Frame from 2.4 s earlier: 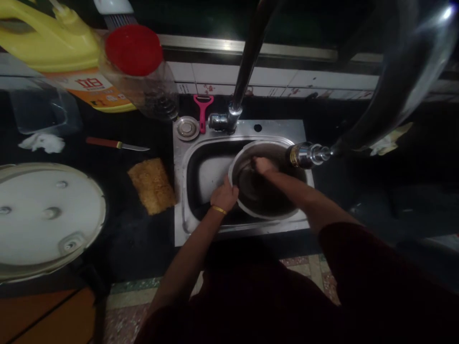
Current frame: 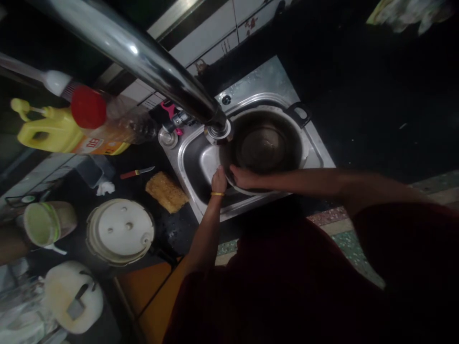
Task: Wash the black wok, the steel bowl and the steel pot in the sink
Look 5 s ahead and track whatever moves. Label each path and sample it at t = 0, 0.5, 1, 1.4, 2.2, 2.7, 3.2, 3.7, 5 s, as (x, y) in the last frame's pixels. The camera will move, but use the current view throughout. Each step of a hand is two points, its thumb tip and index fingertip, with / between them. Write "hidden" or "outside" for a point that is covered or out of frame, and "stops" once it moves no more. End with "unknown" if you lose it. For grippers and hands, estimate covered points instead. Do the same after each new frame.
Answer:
steel pot with black handles: (264, 148) (264, 147) (259, 147) (258, 149) (257, 151) (257, 152) (255, 152) (256, 146) (254, 151)
left hand: (220, 166)/(226, 167) (222, 166)/(228, 169) (225, 164)/(226, 162) (225, 162)/(229, 160) (226, 161)/(231, 157) (225, 162)/(231, 156) (224, 163)/(230, 156) (225, 167)/(226, 158) (235, 175)/(229, 164)
right hand: (236, 181)/(233, 177) (235, 152)/(232, 149) (257, 184)/(256, 184) (238, 186)/(241, 182) (243, 190)/(248, 187) (245, 189)/(248, 187) (239, 186)/(243, 185) (214, 148)/(218, 149) unknown

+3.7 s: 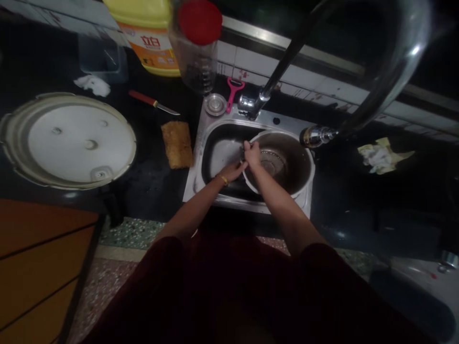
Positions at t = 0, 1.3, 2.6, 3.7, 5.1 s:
left hand: (247, 163)/(244, 157) (249, 174)/(246, 163) (248, 163)/(240, 162) (247, 159)/(238, 158) (293, 191)/(295, 181)

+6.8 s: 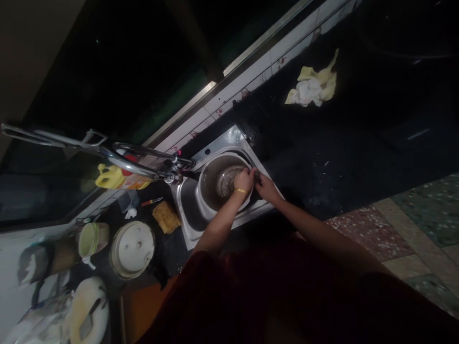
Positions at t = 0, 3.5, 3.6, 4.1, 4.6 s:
steel pot with black handles: (225, 183) (218, 192) (225, 190) (224, 187) (224, 185)
right hand: (256, 184)/(250, 174) (242, 191)/(244, 186) (242, 184)/(242, 174) (246, 180)/(249, 173) (242, 180)/(242, 165)

